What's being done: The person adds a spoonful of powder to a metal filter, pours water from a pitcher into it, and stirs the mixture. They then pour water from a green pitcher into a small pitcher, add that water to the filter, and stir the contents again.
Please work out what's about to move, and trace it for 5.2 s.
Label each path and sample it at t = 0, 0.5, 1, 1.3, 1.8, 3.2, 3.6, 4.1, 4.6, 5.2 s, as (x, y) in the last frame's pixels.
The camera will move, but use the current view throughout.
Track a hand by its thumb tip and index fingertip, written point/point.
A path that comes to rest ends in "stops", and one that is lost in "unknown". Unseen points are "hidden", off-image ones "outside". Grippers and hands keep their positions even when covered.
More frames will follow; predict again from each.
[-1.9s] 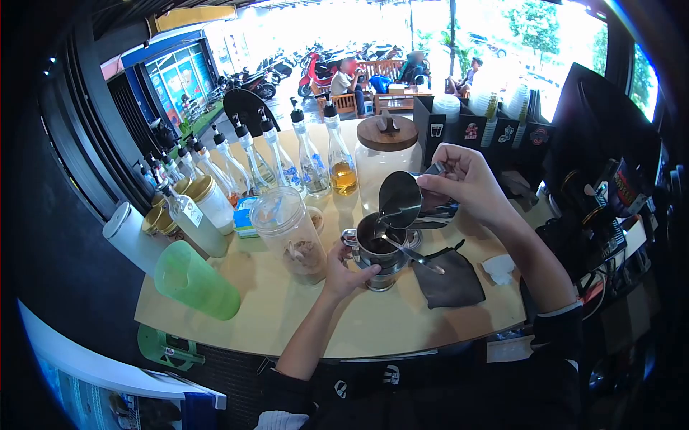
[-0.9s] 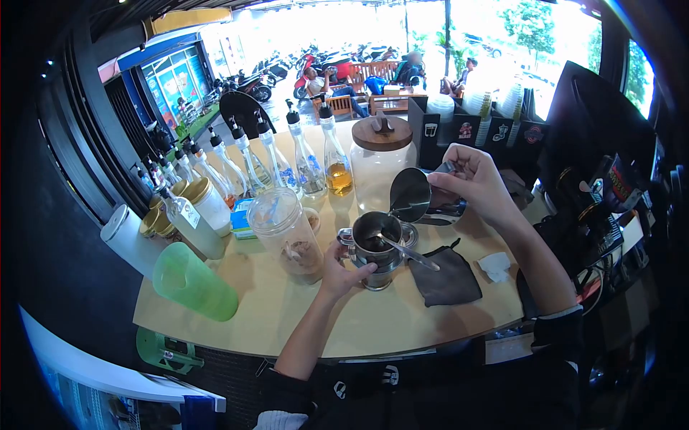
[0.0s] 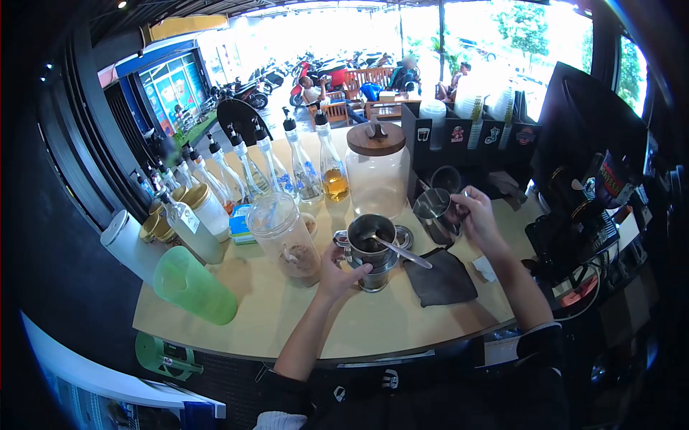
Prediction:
metal spoon: (401, 250) (401, 250) (401, 250) (384, 243) (395, 247) (383, 239) (381, 250) (376, 243) (387, 241) (385, 246)
right hand: (452, 193)/(462, 198) (452, 204)/(457, 211) (432, 236)/(433, 203) (397, 269)/(384, 242) (399, 254)/(398, 244) (389, 255)/(389, 243) (380, 266)/(387, 257) (380, 266)/(383, 258) (385, 256)/(388, 244) (382, 259)/(386, 249)

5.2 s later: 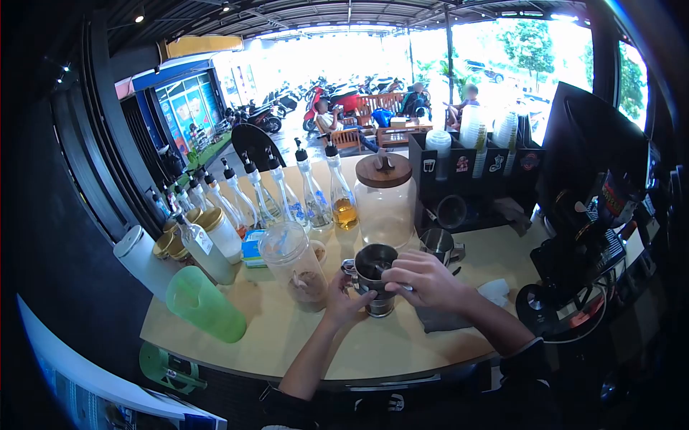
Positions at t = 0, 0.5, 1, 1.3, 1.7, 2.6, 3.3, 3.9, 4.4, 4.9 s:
metal spoon: (388, 275) (389, 271) (390, 274) (394, 277) (394, 268) (394, 275) (401, 268) (396, 274) (397, 267) (398, 256)
left hand: (375, 291)/(362, 264) (381, 292)/(361, 242) (394, 288)/(362, 249) (391, 287)/(361, 247) (385, 285)/(365, 241) (372, 285)/(369, 232) (369, 284)/(369, 233) (369, 285)/(369, 233) (369, 288)/(370, 236) (366, 289)/(367, 239)
right hand: (385, 287)/(388, 278) (388, 287)/(394, 277) (387, 290)/(389, 279) (390, 290)/(392, 277) (394, 286)/(393, 276) (403, 283)/(394, 275) (406, 269)/(396, 266) (405, 283)/(395, 278) (406, 265)/(398, 267) (405, 254)/(397, 257)

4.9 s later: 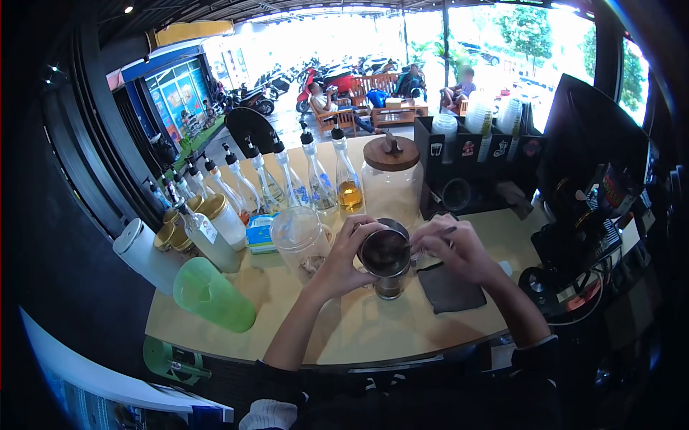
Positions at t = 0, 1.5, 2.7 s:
metal spoon: (418, 241) (407, 251) (418, 246)
right hand: (425, 239)/(416, 241) (414, 251)/(408, 249) (425, 237)/(424, 240)

